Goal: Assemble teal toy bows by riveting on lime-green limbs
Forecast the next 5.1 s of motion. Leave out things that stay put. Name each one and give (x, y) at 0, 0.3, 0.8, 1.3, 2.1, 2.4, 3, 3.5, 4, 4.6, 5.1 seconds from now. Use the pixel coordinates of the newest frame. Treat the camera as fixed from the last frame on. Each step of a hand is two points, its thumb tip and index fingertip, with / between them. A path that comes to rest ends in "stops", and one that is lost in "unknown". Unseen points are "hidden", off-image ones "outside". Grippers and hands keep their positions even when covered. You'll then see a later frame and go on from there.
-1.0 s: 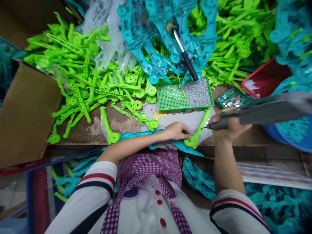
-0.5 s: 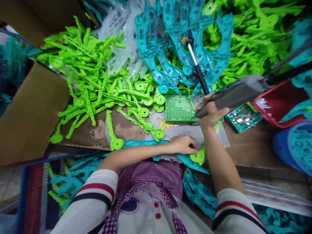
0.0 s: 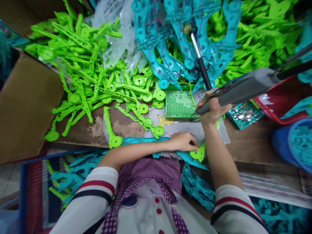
grey electric screwdriver: (237, 91) hidden hidden hidden hidden (217, 99) hidden hidden hidden hidden hidden
teal bow half with lime-green limbs: (157, 147) (157, 147) (158, 145) (158, 145) (158, 147) (157, 147) (149, 154) (158, 147) stops
left hand: (198, 149)/(198, 147) (197, 148)/(197, 146) (196, 148)/(196, 145) (197, 145)/(197, 144) (192, 148)/(192, 147) (153, 162)/(160, 160) (132, 145)/(136, 142) (156, 137)/(170, 138) (162, 143)/(164, 142) (159, 146)/(166, 144) (162, 159)/(165, 157)
right hand: (214, 97)/(207, 96) (277, 130)/(253, 114) (260, 191)/(239, 164) (230, 170)/(226, 153) (218, 145)/(223, 140) (178, 121)/(189, 114) (168, 156)/(173, 156) (172, 157)/(178, 154) (169, 150)/(172, 146) (170, 153)/(170, 152) (168, 150)/(166, 149)

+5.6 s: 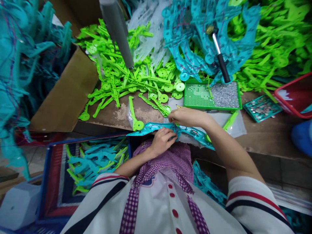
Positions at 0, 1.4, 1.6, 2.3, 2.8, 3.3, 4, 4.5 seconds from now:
left hand: (177, 137)/(176, 136) (174, 126)/(173, 127) (176, 125)/(173, 125) (175, 119)/(179, 119) (173, 134)/(176, 134) (178, 123)/(179, 124) (174, 136)/(174, 138) (180, 128)/(174, 124)
right hand: (175, 120)/(171, 124) (179, 119)/(178, 118) (167, 137)/(171, 131) (180, 130)/(180, 128) (180, 121)/(175, 120) (188, 126)/(188, 123) (181, 125)/(181, 128) (185, 127)/(182, 123)

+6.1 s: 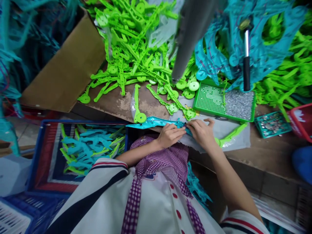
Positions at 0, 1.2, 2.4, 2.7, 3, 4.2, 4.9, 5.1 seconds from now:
teal bow half with lime-green limbs: (179, 125) (179, 130) (178, 130) (179, 132) (179, 132) (180, 128) stops
left hand: (183, 134)/(186, 132) (186, 129)/(186, 128) (185, 127)/(185, 126) (186, 127)/(185, 126) (187, 128)/(186, 126) (185, 136)/(188, 130) stops
right hand: (188, 125)/(187, 125) (188, 125)/(187, 128) (188, 125)/(191, 128) (198, 129)/(196, 126) (187, 135)/(187, 126) (197, 134)/(192, 128) (206, 134)/(206, 133) (199, 135)/(198, 135)

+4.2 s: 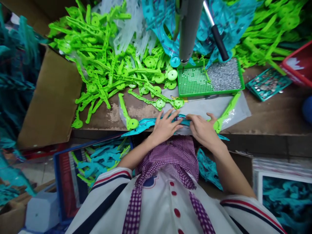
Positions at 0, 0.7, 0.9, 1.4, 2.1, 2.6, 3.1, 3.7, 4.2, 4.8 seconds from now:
left hand: (181, 127)/(183, 120) (184, 129)/(183, 120) (182, 128)/(183, 120) (181, 128)/(183, 120) (187, 120)/(183, 121) (188, 120)/(183, 122) (187, 119)/(183, 122) (179, 131)/(180, 119) stops
right hand: (191, 122)/(185, 118) (198, 119)/(199, 118) (194, 122)/(194, 122) (192, 117)/(191, 119) (190, 135)/(187, 124) (199, 135)/(197, 126) (196, 135)/(193, 126) (280, 76)/(276, 72) outside outside

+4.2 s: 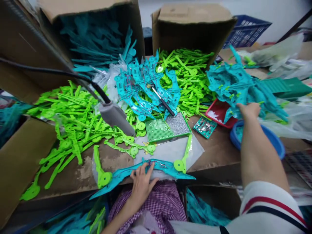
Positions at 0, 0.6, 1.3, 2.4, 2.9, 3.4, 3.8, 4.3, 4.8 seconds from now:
teal bow half with lime-green limbs: (146, 166) (146, 166) (149, 166) (147, 167) (152, 167) stops
teal bow cover half: (246, 94) (259, 87) (158, 137) (155, 130) (150, 168) (143, 169) (144, 172) (148, 169) (145, 169)
left hand: (154, 176)/(154, 163) (155, 177)/(155, 163) (157, 173)/(156, 163) (153, 173)/(156, 163) (160, 178)/(159, 170) (164, 180)/(156, 163) stops
right hand: (240, 105)/(246, 103) (251, 101)/(256, 97) (163, 135)/(165, 132) (166, 131)/(161, 126) (159, 158)/(159, 151) (146, 158)/(152, 153) (147, 164)/(154, 157) unknown

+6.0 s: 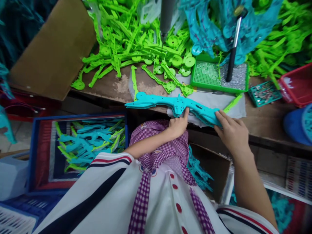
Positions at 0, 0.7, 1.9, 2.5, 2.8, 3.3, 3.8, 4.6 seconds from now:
left hand: (184, 121)/(186, 107) (188, 123)/(187, 109) (143, 114)/(143, 116) (134, 104)/(129, 102) (138, 103)/(140, 97) (140, 107)/(141, 100) (155, 105)/(151, 87) (166, 107)/(169, 101)
right hand: (214, 124)/(212, 112) (198, 115)/(195, 106) (198, 115)/(197, 109) (198, 114)/(198, 108) (198, 114)/(198, 108) (198, 114)/(197, 109) (197, 115)/(196, 108) (228, 71)/(220, 62)

